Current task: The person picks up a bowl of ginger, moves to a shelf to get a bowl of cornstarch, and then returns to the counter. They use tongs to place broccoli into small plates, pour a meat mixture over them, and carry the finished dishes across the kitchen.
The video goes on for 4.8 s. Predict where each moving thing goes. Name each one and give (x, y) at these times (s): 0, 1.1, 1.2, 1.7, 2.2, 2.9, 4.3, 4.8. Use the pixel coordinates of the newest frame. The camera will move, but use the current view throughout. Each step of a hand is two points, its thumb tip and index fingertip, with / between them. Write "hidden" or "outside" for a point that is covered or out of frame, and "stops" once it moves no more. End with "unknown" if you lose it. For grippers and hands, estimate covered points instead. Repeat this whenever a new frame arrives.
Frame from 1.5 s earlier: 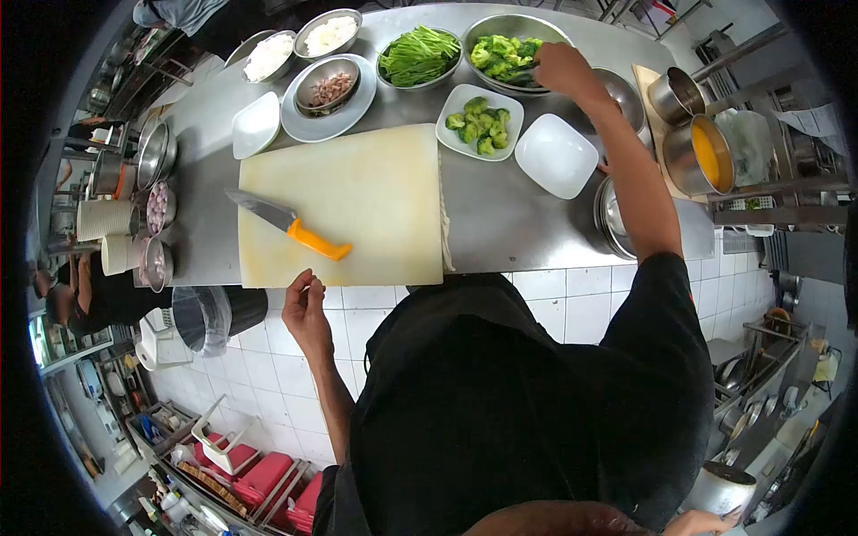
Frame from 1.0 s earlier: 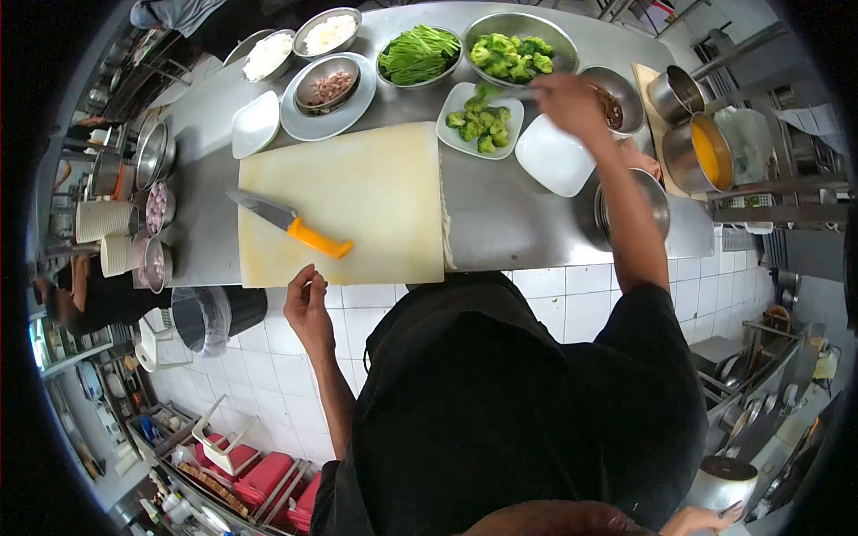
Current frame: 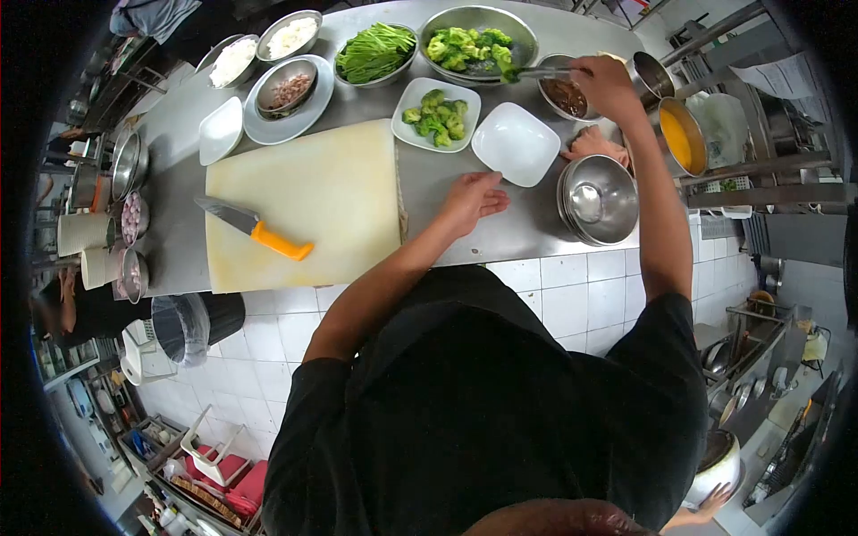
metal tongs: (543, 72) (530, 53) (545, 91) (471, 53) (537, 110) (472, 35) (518, 35) (497, 45)
broccoli floret: (505, 64) (510, 144) stops
broccoli floret: hidden (497, 40) (520, 90) (524, 141) (524, 141) (524, 141) (524, 141) hidden
left hand: (496, 176)/(495, 180) (485, 216)/(488, 215) (474, 234)/(478, 230) (437, 251)/(439, 238) (407, 258)/(410, 247) (379, 276)/(379, 265) (368, 272)/(369, 260) (366, 263)/(368, 251)
right hand: (573, 76)/(568, 69) (560, 66)/(558, 65) (567, 97)/(563, 93) (489, 55)/(492, 50) (563, 116)/(558, 105) (491, 36)/(495, 35) (535, 44)/(541, 37) (514, 50)/(521, 49)

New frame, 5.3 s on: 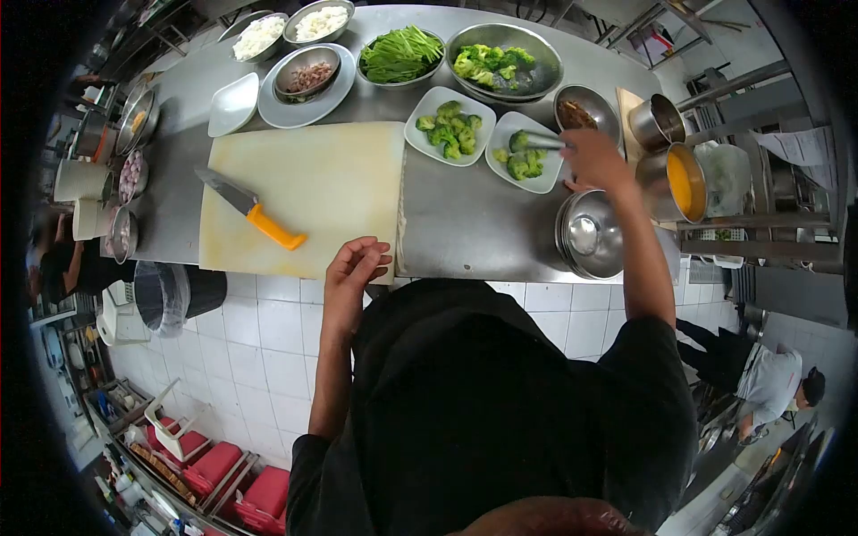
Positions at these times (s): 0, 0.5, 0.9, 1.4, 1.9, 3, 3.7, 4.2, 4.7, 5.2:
metal tongs: (546, 142) (519, 73) (533, 82) (554, 140) (543, 144) (535, 145) (539, 145) (546, 102) (520, 61) (568, 80)
dark green broccoli floret: hidden hidden hidden hidden hidden hidden hidden hidden (511, 56) (541, 73)
left hand: (372, 253)/(375, 242) (352, 268)/(354, 256) (360, 260)/(362, 248) (363, 256)/(366, 245) (352, 264)/(354, 252) (361, 251)/(365, 240) (361, 254)/(365, 242) (360, 251)/(364, 241) (343, 269)/(346, 257) (371, 242)/(375, 231)
right hand: (565, 150)/(564, 138) (533, 77)/(540, 75) (554, 85)/(558, 80) (577, 140)/(580, 137) (563, 149)/(568, 144) (555, 152)/(557, 147) (543, 166)/(547, 167) (559, 121)/(567, 117) (535, 63)/(541, 61) (592, 88)/(593, 89)

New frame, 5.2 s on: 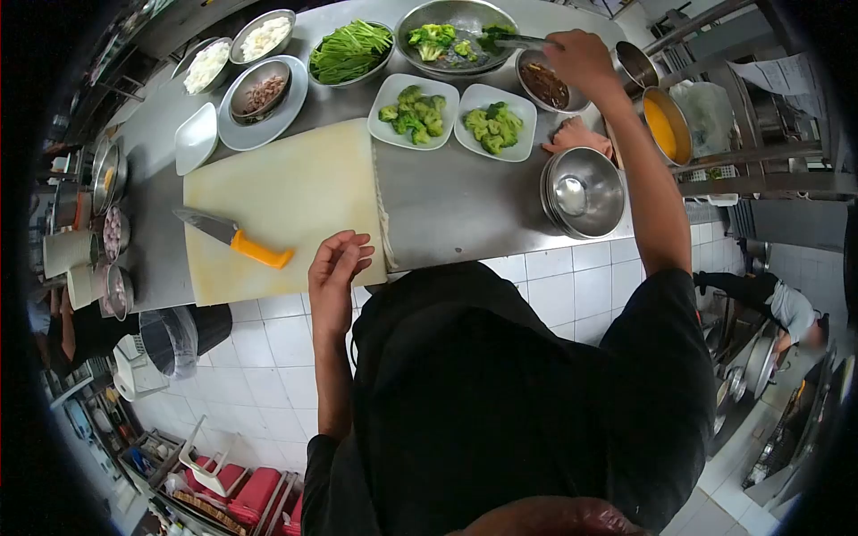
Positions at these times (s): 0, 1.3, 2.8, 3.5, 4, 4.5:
metal tongs: (524, 42) hidden (526, 90) (462, 49) (447, 43) (498, 48)
dark green broccoli floret: (495, 39) (518, 126) stops
left hand: (352, 246)/(354, 233) (327, 286)/(326, 273) (329, 270)/(333, 257) (318, 284)/(319, 271) (317, 288)/(318, 274) unknown
right hand: (550, 44)/(552, 45) (584, 88)/(593, 90) (549, 76)/(552, 71) (483, 49)/(488, 41) (462, 39)/(469, 37) (525, 59)/(525, 54)

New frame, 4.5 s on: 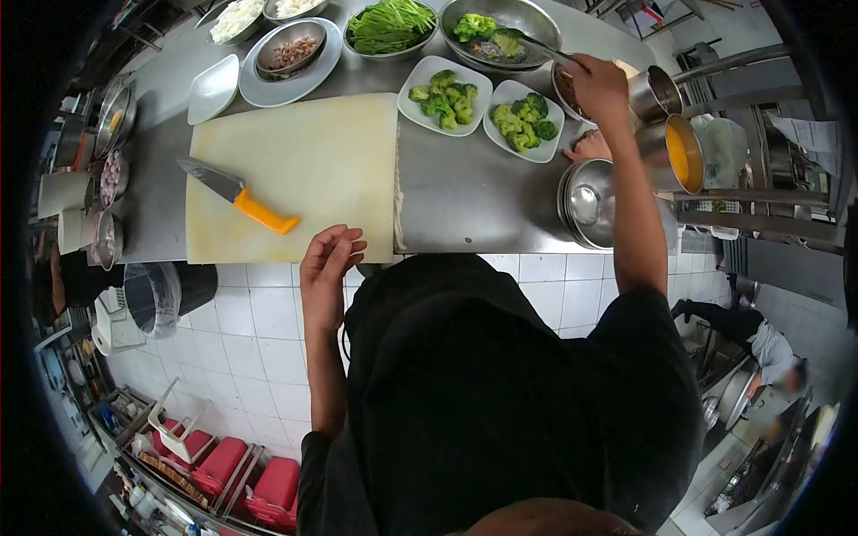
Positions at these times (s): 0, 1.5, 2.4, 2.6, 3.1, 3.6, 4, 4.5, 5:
metal tongs: (546, 50) (536, 48) (519, 36) (513, 43) (564, 102) (578, 130) (514, 30) (544, 58) (561, 131)
right hand: (570, 65)/(569, 61) (553, 62)/(556, 56) (537, 40)/(548, 37) (522, 39)/(535, 37) (586, 105)/(590, 118) (598, 139)/(597, 150) (528, 39)/(537, 37) (562, 69)/(566, 68) (582, 143)/(582, 132)

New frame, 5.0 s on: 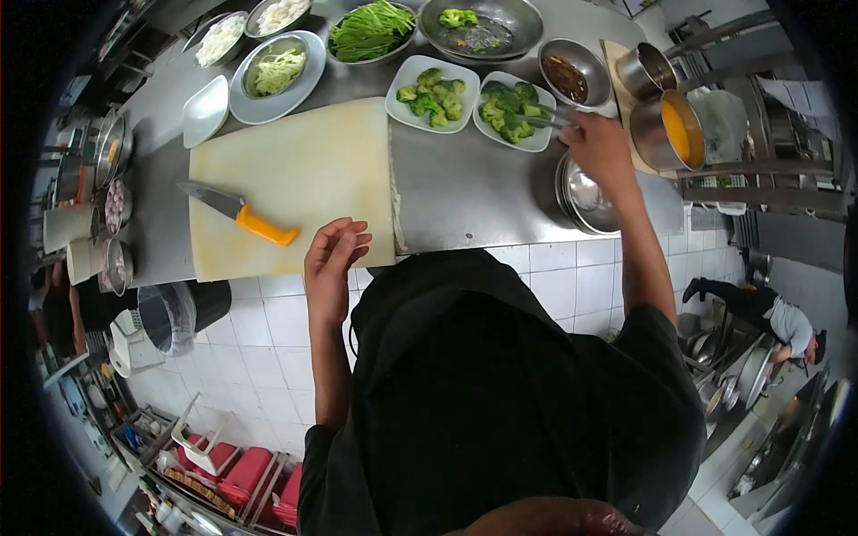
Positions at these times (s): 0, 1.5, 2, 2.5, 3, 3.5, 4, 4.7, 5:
metal tongs: (550, 118) (481, 16) (438, 101) (476, 21) (480, 81) (471, 113) (449, 62) (83, 215) (82, 226)
broccoli floret: hidden hidden (452, 19) (459, 16) (447, 69) (437, 105) hidden hidden hidden
left hand: (348, 233)/(351, 221) (319, 271)/(321, 257) (319, 260)/(321, 246) (314, 278)/(315, 263) (319, 256)/(321, 242) (314, 252)/(318, 237) (292, 269)/(293, 257) (156, 321)/(159, 315) (153, 338)/(156, 335)
right hand: (572, 128)/(572, 117) (500, 15)/(506, 12) (465, 107)/(469, 102) (486, 15)/(500, 13) (499, 90)/(503, 89) (486, 120)/(491, 118) (486, 78)/(483, 78) (87, 212)/(90, 203) (84, 219)/(88, 217)

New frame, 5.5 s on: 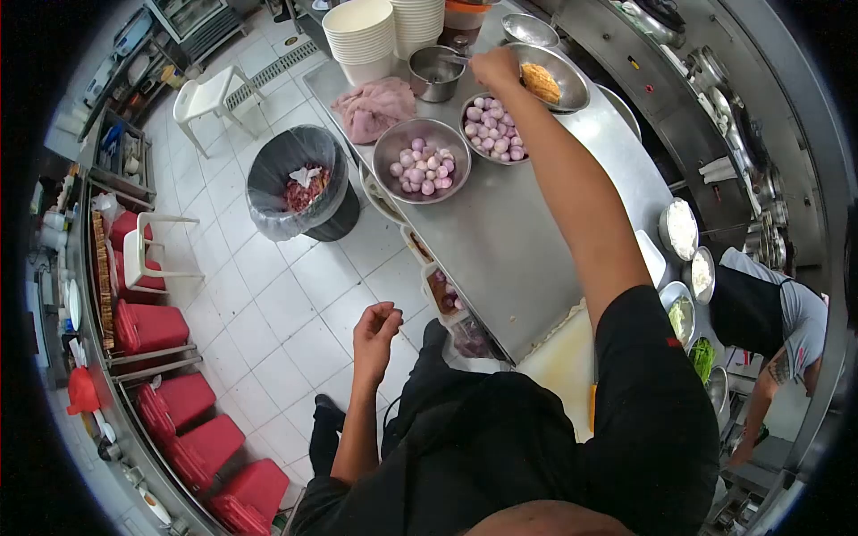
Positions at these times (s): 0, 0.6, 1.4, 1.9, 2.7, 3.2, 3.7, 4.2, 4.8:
metal tongs: (456, 59) (449, 68) (467, 52) (180, 100) (60, 196) (55, 209) (66, 215) hidden hidden
left hand: (397, 315)/(394, 307) (352, 350)/(349, 345) (322, 422)/(319, 421) (218, 391)/(222, 395) (199, 365)/(203, 366) (118, 341)/(122, 346) (141, 301)/(148, 305) (149, 272)/(157, 271) (193, 312)/(207, 311)
right hand: (476, 61)/(483, 65) (459, 61)/(466, 55) (484, 57)/(490, 59) (195, 102)/(188, 112) (64, 186)/(65, 187) (58, 203)/(59, 203) (68, 209)/(69, 206) (56, 279)/(56, 280) (136, 362)/(137, 361)

